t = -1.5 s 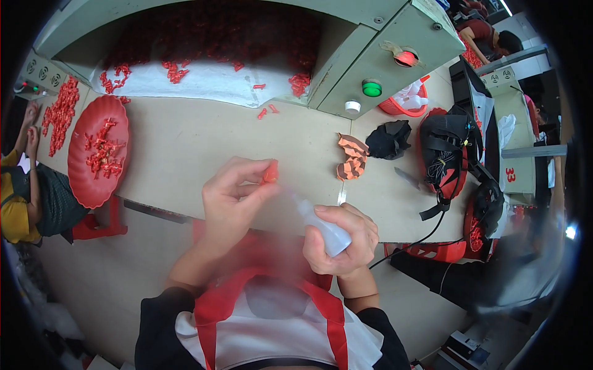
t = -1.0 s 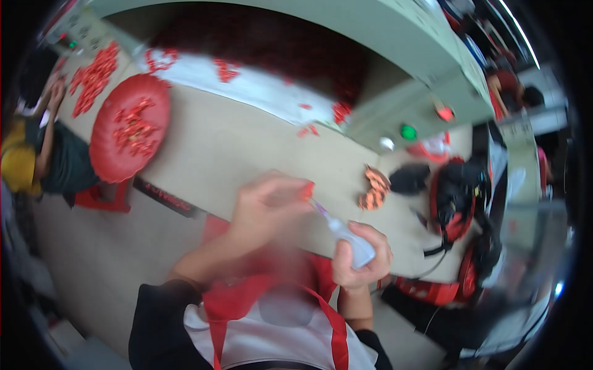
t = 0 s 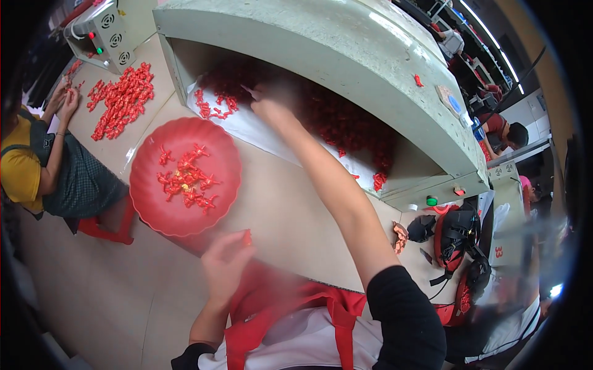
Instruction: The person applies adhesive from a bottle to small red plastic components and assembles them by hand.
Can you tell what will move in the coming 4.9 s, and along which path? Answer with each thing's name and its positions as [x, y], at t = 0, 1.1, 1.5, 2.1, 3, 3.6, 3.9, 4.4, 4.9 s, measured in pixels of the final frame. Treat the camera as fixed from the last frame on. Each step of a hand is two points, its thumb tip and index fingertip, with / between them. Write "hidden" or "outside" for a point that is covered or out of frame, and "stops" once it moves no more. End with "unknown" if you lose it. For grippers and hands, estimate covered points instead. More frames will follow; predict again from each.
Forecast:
white glue bottle with purple tip: [254, 94] [325, 227] [368, 237] [373, 256] [385, 240] [402, 235] [408, 229] [403, 229] [401, 225]
small red plastic figure: [246, 238] [303, 228] [320, 234] [341, 242] [354, 234] [379, 226] [383, 219] [378, 220] [377, 218]
left hand: [249, 249]/[242, 236] [304, 239]/[301, 223] [322, 246]/[319, 229] [336, 246]/[341, 234] [347, 240]/[349, 226] [374, 229]/[378, 216] [375, 224]/[378, 211] stops
right hand: [256, 108]/[258, 100] [321, 227]/[325, 218] [345, 244]/[343, 239] [351, 253]/[354, 248] [364, 237]/[366, 237] [388, 230]/[390, 228] [392, 225]/[394, 222] [388, 227]/[387, 224] [385, 224]/[387, 222]

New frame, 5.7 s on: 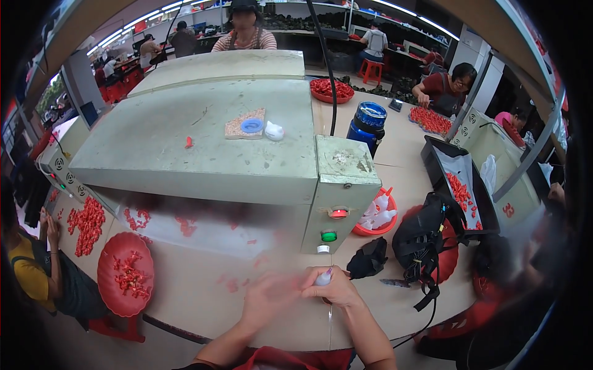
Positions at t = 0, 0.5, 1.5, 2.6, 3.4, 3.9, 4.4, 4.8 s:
white glue bottle with purple tip: [322, 279] [320, 277] [320, 281] [328, 292] [340, 294] [322, 317] [323, 320] [315, 321]
small red plastic figure: [294, 283] [293, 281] [292, 284] [292, 286] [283, 273] hidden hidden hidden
orange and brown striped cloth: hidden hidden hidden hidden [335, 277] [323, 299] [308, 324] [305, 329]
left hand: [292, 293]/[292, 276] [293, 289]/[294, 277] [293, 290]/[296, 279] [275, 278]/[291, 275] [259, 265]/[280, 263] [297, 307]/[313, 306] [310, 324]/[316, 327] [301, 323]/[319, 324]
right hand: [300, 295]/[308, 290] [297, 292]/[303, 287] [298, 291]/[306, 289] [307, 296]/[314, 292] [334, 293]/[339, 285] [308, 324]/[303, 309] [309, 334]/[309, 322] [302, 335]/[306, 325]

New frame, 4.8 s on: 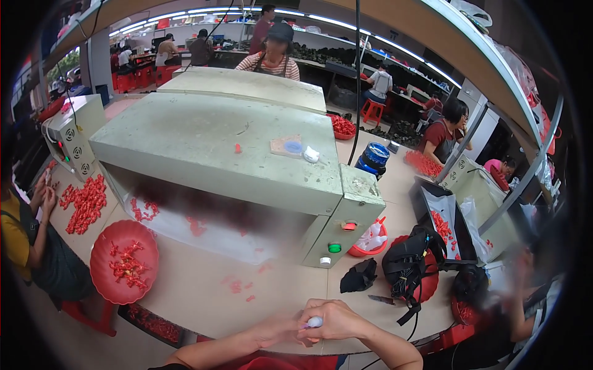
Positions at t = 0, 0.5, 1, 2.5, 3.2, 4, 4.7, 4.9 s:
white glue bottle with purple tip: [314, 323] [322, 321] [342, 301] [333, 312] [331, 314] [315, 302] [313, 304] [303, 311]
small red plastic figure: hidden hidden [265, 304] [234, 279] [137, 249] hidden hidden hidden
small red plastic figure: hidden hidden hidden hidden hidden hidden [231, 225] [276, 299]
orange and brown striped cloth: [304, 330] [307, 326] [323, 296] [314, 296] [312, 297] [338, 293] stops
left hand: [304, 322]/[316, 327] [302, 325]/[311, 329] [250, 296]/[267, 300] [217, 271]/[237, 273] [142, 250]/[135, 243] [230, 215]/[228, 205] [235, 233]/[234, 225] [266, 297]/[270, 289]
right hand: [302, 335]/[305, 326] [308, 331]/[308, 322] [324, 306]/[333, 295] [318, 313]/[321, 305] [318, 313]/[321, 307] [304, 307]/[306, 302] [294, 305]/[294, 298] [286, 313]/[287, 301]

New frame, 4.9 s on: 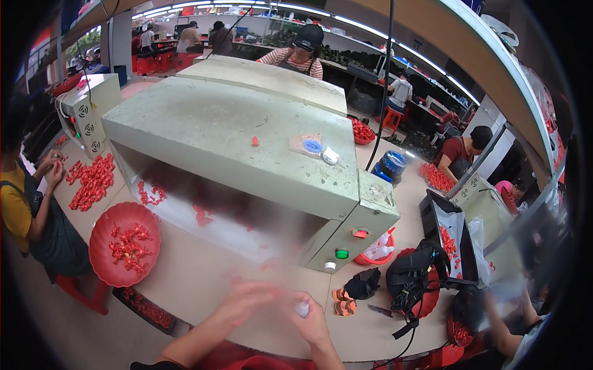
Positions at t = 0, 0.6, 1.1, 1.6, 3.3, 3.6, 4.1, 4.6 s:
white glue bottle with purple tip: [302, 309] [327, 324] [311, 330] [313, 329] [347, 298] [350, 303] [329, 320] [311, 303]
small red plastic figure: [276, 293] [282, 291] [280, 292] [278, 293] [284, 277] [287, 287] [289, 308] [231, 279]
orange and brown striped cloth: [344, 302] [344, 302] [344, 302] [344, 302] [337, 287] [331, 297] [316, 314] [375, 297]
black cloth: [362, 284] [362, 284] [362, 284] [362, 284] [362, 284] [354, 285] [279, 284] [285, 290]
left hand: [267, 290]/[272, 283] [277, 296]/[284, 283] [275, 298]/[281, 284] [274, 299]/[279, 286] [278, 280]/[284, 270] [281, 290]/[288, 281] [280, 307]/[292, 300] [224, 282]/[233, 269]
right hand: [284, 309]/[287, 297] [313, 325]/[329, 308] [297, 324]/[307, 313] [298, 325]/[307, 314] [338, 296]/[344, 291] [338, 300]/[342, 297] [328, 312]/[326, 304] [313, 303]/[310, 294]

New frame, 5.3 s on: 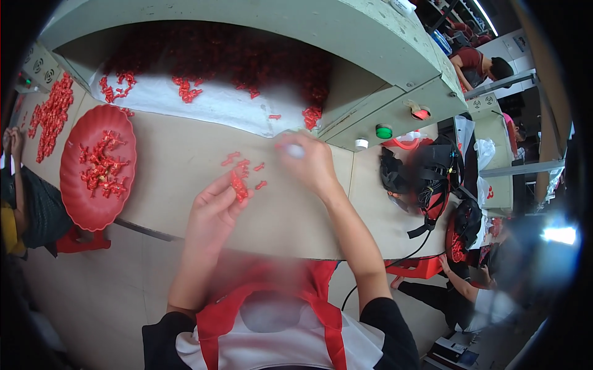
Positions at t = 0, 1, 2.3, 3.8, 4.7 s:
white glue bottle with purple tip: [294, 151] [327, 231] [340, 218] [341, 205] [359, 247]
small red plastic figure: [238, 186] [291, 196] [290, 222] [290, 188] hidden
left hand: [229, 189]/[238, 169] [284, 205]/[289, 187] [278, 228]/[294, 212] [278, 193]/[293, 181] [290, 203]/[288, 177]
right hand: [285, 155]/[285, 143] [307, 213]/[311, 206] [309, 224]/[313, 218] [325, 211]/[333, 188] [343, 246]/[359, 226]

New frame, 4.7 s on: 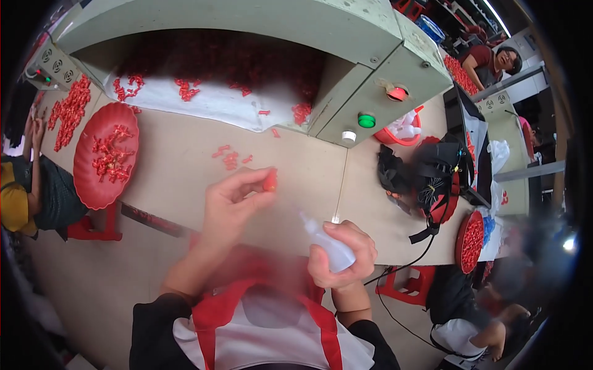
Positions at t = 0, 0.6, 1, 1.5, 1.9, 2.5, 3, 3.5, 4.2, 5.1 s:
white glue bottle with purple tip: [332, 248] [320, 252] [318, 252] [318, 250] [319, 250] [311, 247] [257, 157] [280, 157] [313, 220] [313, 219]
small red plastic figure: [270, 180] [270, 191] [269, 191] [270, 191] [270, 191] [263, 192] [185, 181] [214, 182] [263, 204] [266, 202]
left hand: [269, 199]/[268, 172] [270, 207]/[269, 183] [270, 207]/[269, 183] [270, 206]/[270, 182] [270, 207]/[270, 183] [264, 206]/[263, 182] [188, 193]/[184, 174] [215, 197]/[212, 176] [265, 214]/[264, 191] [265, 212]/[268, 190]
right hand: [316, 246]/[332, 225] [305, 243]/[316, 227] [309, 244]/[316, 227] [308, 242]/[317, 225] [302, 240]/[313, 225] [304, 240]/[308, 223] [244, 165]/[244, 152] [254, 168]/[252, 166] [288, 214]/[285, 209] [289, 210]/[292, 206]

